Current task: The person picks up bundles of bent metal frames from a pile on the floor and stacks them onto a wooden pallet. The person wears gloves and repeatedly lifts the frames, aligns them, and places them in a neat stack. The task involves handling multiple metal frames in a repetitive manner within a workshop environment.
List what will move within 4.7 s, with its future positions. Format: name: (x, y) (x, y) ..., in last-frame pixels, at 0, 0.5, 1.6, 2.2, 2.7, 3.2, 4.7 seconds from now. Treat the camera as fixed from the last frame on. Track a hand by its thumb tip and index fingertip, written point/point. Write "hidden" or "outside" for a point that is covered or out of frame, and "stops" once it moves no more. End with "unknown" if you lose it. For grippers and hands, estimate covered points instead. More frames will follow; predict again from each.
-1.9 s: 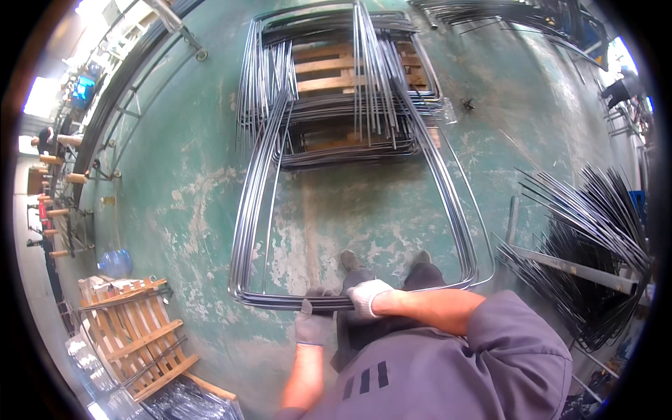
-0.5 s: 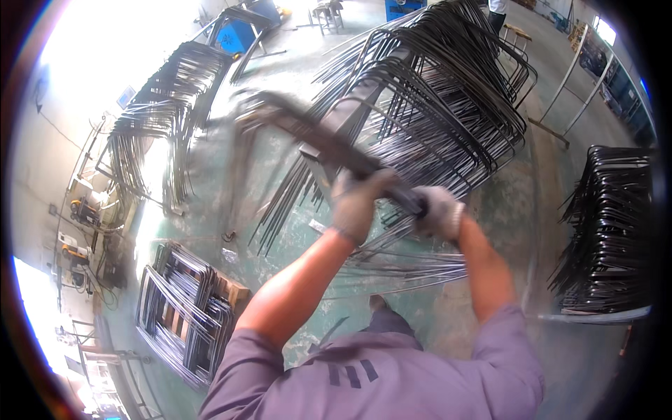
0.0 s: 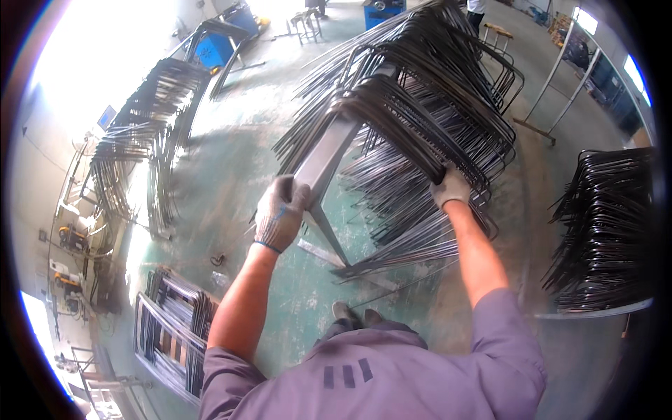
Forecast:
bundle of bent metal frames: (383, 121) (399, 85) (345, 135) stops
bundle of bent metal frames: (173, 328) (173, 328) (173, 328) (173, 328) (173, 328) (177, 320) (126, 388)
left hand: (304, 189)/(292, 180) (314, 196)/(302, 187) (227, 369)/(230, 368) (199, 389)/(201, 389) (223, 402)/(224, 401) (224, 401)/(225, 401) outside
right hand: (435, 180)/(446, 168) (412, 97)/(413, 73) (345, 299)/(350, 288) (198, 333)/(195, 314) (181, 349)/(177, 329) (194, 338)/(195, 328) (132, 411)/(134, 410)

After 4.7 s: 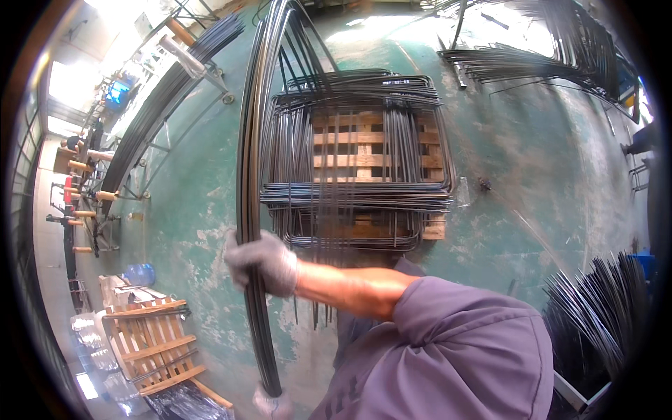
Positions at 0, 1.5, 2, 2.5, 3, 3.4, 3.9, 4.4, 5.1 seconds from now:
bundle of bent metal frames: (257, 157) (598, 379) hidden (570, 399) (576, 409) hidden hidden hidden hidden
left hand: (282, 387)/(273, 380) (482, 413)/(484, 409) (469, 404)/(472, 400) (553, 417)/(556, 415) (577, 410)/(582, 402) unknown

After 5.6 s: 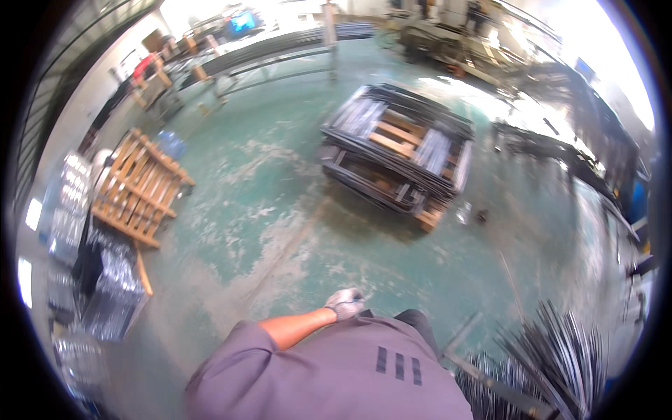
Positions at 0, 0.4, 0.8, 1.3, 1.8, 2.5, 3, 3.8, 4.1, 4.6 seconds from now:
left hand: (364, 304)/(360, 298) (319, 244)/(320, 243) (259, 222)/(258, 224) (232, 159)/(234, 159) (257, 120)/(258, 121) (304, 29)/(305, 29) (321, 5)/(319, 6) (319, 12)/(319, 11) (316, 12)/(315, 12) (311, 13)/(310, 13)
right hand: (437, 363)/(437, 363) (451, 287)/(450, 285) (311, 108)/(307, 102) (231, 36)/(228, 33) (248, 24)/(249, 20) (341, 124)/(346, 128) (388, 56)/(392, 60) (358, 32)/(359, 29) (352, 36)/(353, 33) (354, 34)/(356, 35)

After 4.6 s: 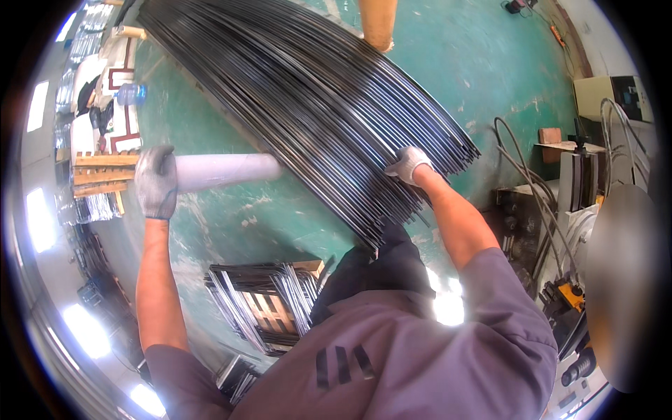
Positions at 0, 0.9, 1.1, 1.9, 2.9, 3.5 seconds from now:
bundle of straight metal rods: (320, 105) (309, 118) (338, 152) (441, 343) (547, 362) (553, 345)
left hand: (169, 156)/(169, 148) (195, 148)/(192, 141) (266, 166)/(262, 161) (388, 264)/(398, 263) (619, 247)/(619, 249) (610, 243)/(604, 249)
right hand: (388, 170)/(399, 165) (414, 228)/(430, 226) (460, 317)/(466, 315) (475, 371)/(473, 374) (512, 402)/(514, 397) (531, 379)/(528, 376)

